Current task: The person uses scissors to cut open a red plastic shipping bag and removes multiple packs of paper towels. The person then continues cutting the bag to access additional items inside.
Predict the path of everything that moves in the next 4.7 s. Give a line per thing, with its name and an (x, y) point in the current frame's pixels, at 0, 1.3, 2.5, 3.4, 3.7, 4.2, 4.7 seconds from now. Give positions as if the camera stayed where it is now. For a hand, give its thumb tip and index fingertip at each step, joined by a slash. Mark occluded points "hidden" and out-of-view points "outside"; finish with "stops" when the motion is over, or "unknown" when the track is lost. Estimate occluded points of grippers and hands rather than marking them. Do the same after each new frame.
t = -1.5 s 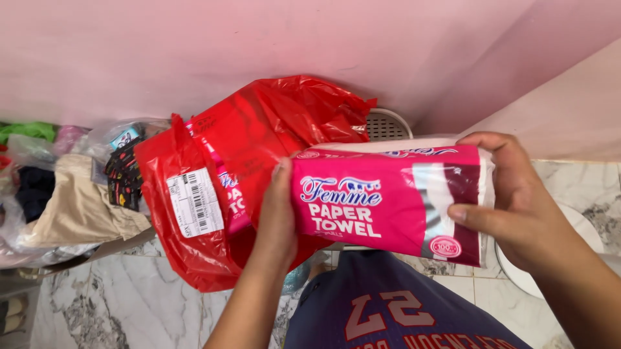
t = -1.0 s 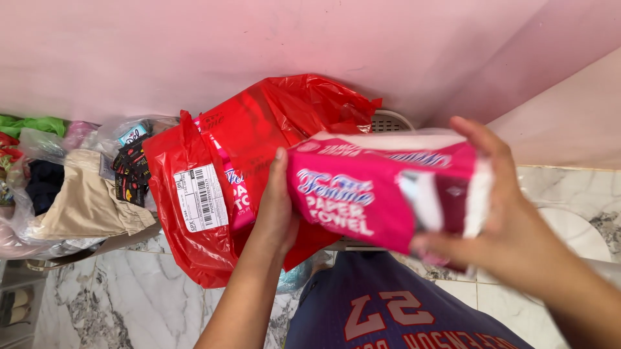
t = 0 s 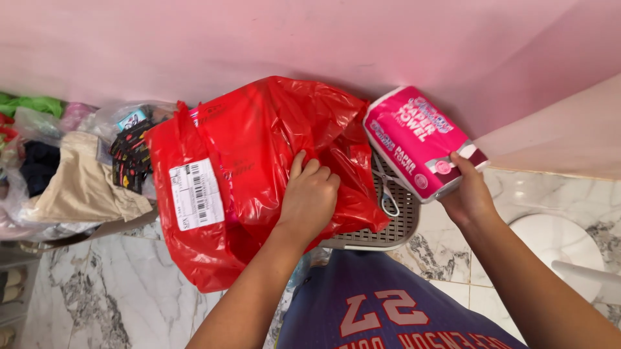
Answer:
pink Femme paper towel pack: (423, 142) (399, 175) stops
pink Femme paper towel pack: hidden hidden hidden (449, 186) (464, 125) (453, 130) (414, 129)
red plastic shipping bag: (264, 176) (261, 175) (267, 184) (272, 176) (272, 179) (281, 176) (264, 181)
left hand: (327, 187)/(329, 190) (254, 176)/(249, 172) (205, 174)/(175, 161) (191, 165)/(141, 148) (272, 148)/(256, 124) (325, 190)/(285, 144) (259, 163)/(255, 148)
right hand: (454, 156)/(449, 149) (291, 218)/(289, 181) (291, 190)/(290, 180) (500, 175)/(505, 121) (550, 143)/(542, 111) (497, 156)/(496, 138) (473, 150)/(531, 127)

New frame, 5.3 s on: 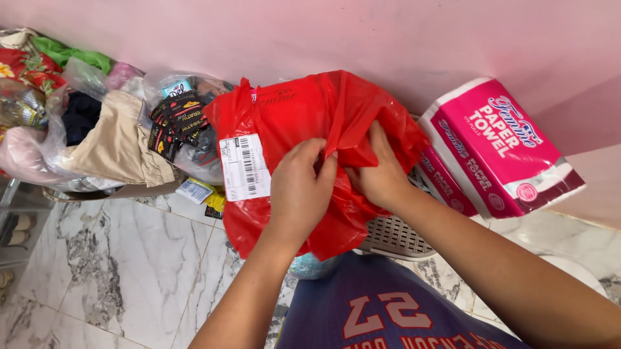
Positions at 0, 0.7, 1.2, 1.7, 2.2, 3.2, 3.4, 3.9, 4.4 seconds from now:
pink Femme paper towel pack: hidden hidden hidden hidden (319, 165) (562, 118) (566, 128) (566, 142) (565, 132)
red plastic shipping bag: (310, 160) (311, 165) (317, 168) (319, 177) (337, 185) (297, 168) (305, 167) (312, 164) (307, 163)
left hand: (333, 154)/(327, 147) (329, 161)/(321, 161) (236, 138)/(230, 132) (213, 136)/(234, 142) (236, 145)/(242, 147) (207, 157)/(195, 163) (224, 152)/(201, 157) (245, 143)/(220, 140) (235, 156)/(200, 152)
right hand: (344, 164)/(348, 117) (323, 122)/(317, 110) (340, 111)/(331, 104) (349, 123)/(342, 112) (386, 148)/(374, 131) outside outside outside unknown

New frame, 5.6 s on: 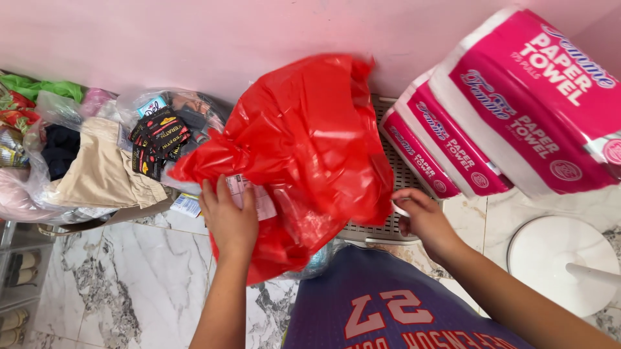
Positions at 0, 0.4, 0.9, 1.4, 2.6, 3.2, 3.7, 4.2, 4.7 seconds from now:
red plastic shipping bag: (296, 165) (296, 170) (295, 166) (300, 149) (302, 164) (309, 168) (314, 172) (304, 176) (303, 173)
white and blue scissors: (400, 207) (410, 196) (428, 226) (462, 261) (338, 217) (349, 221) (336, 232) (315, 208) (313, 201)
left hand: (250, 188)/(221, 176) (258, 191)/(244, 182) (281, 167)/(253, 145) (295, 151)/(290, 143) (332, 193)/(338, 195) (292, 178)/(255, 157) (254, 184)/(246, 177) (249, 192)/(247, 185) (247, 198)/(243, 192)
right hand: (401, 202)/(396, 201) (416, 202)/(412, 193) (436, 239)/(420, 224) (450, 313)/(453, 294) (338, 246)/(345, 234) (348, 241)/(337, 220) (334, 251)/(323, 238) (313, 228)/(300, 211) (313, 217)/(301, 202)

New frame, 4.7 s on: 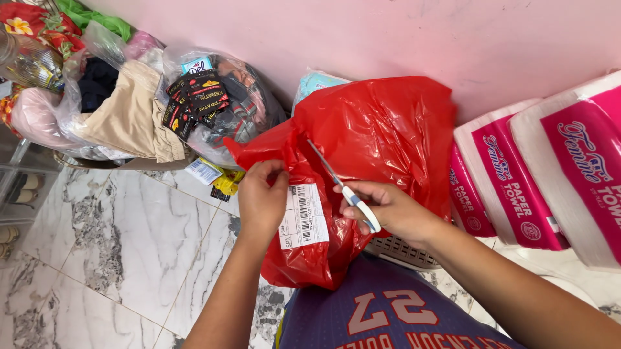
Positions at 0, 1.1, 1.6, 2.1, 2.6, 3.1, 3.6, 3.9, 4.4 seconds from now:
red plastic shipping bag: (349, 165) (345, 171) (345, 169) (350, 184) (330, 100) (337, 93) (330, 104) (336, 101) (300, 112)
white and blue scissors: (347, 194) (361, 204) (358, 185) (373, 210) (395, 67) (380, 211) (377, 226) (377, 231) (399, 231)
left hand: (285, 173)/(282, 166) (279, 145)/(270, 143) (307, 133)/(305, 116) (331, 186)/(336, 171) (291, 12)/outside (335, 174)/(336, 162) (310, 168)/(329, 163) (312, 144)/(315, 137) (300, 145)/(291, 136)
right hand: (348, 210)/(336, 192) (359, 217)/(348, 204) (355, 202)/(335, 182) (369, 228)/(355, 209) (382, 113)/(365, 62) (372, 245)/(367, 194) (371, 259)/(360, 217) (371, 262)/(358, 221) (387, 258)/(379, 214)

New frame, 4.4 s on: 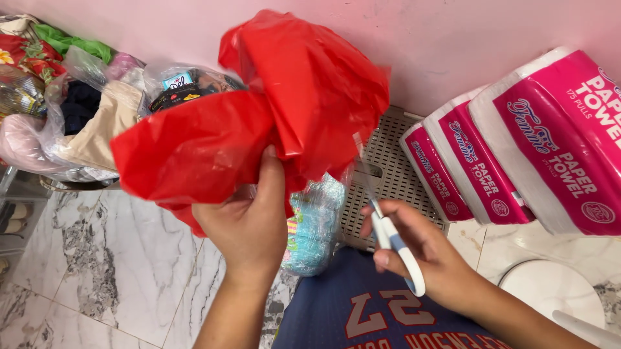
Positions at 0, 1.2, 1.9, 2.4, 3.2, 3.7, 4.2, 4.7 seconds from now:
red plastic shipping bag: (267, 121) (352, 119) (360, 158) (353, 153) (351, 153) (356, 149) (347, 152) (345, 164)
white and blue scissors: (383, 228) (531, 94) (452, 177) (389, 238) (375, 239) (381, 207) (380, 221) (374, 219)
left hand: (273, 153)/(263, 145) (270, 148)/(269, 115) (316, 174)/(324, 165) (298, 138)/(333, 126) (288, 139)/(344, 123) (308, 159)/(377, 164) (296, 165)/(330, 148) (322, 191)/(322, 182)
right hand: (373, 256)/(363, 212) (474, 115)/(518, 88) (421, 188)/(457, 147) (392, 272)/(380, 233) (376, 259)/(358, 244) (368, 231)/(363, 208) (368, 244)/(364, 230) (376, 227)/(362, 230)

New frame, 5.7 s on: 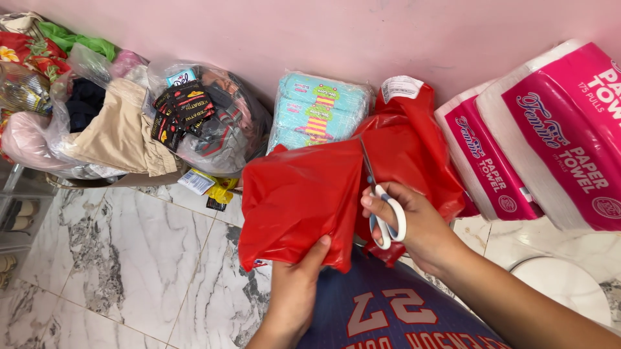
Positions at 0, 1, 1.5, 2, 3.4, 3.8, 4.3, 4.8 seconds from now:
red plastic shipping bag: (349, 184) (351, 182) (355, 175) (355, 185) (347, 178) (342, 184) (340, 194) (345, 197)
white and blue scissors: (376, 194) (371, 194) (377, 195) (373, 205) (371, 192) (371, 214) (370, 204) (363, 202)
left hand: (322, 239)/(318, 220) (354, 192)/(332, 149) (349, 167)/(345, 147) (347, 195)/(351, 184) (320, 191)/(298, 156) (316, 168)/(317, 162) (320, 197)/(330, 181) (312, 209)/(317, 197)
right hand: (368, 197)/(364, 202) (360, 202)/(358, 199) (367, 206)/(365, 200) (367, 205)/(365, 218) (361, 204)/(358, 198) (369, 224)/(362, 222) (367, 205)/(359, 215) (357, 209)/(356, 214)

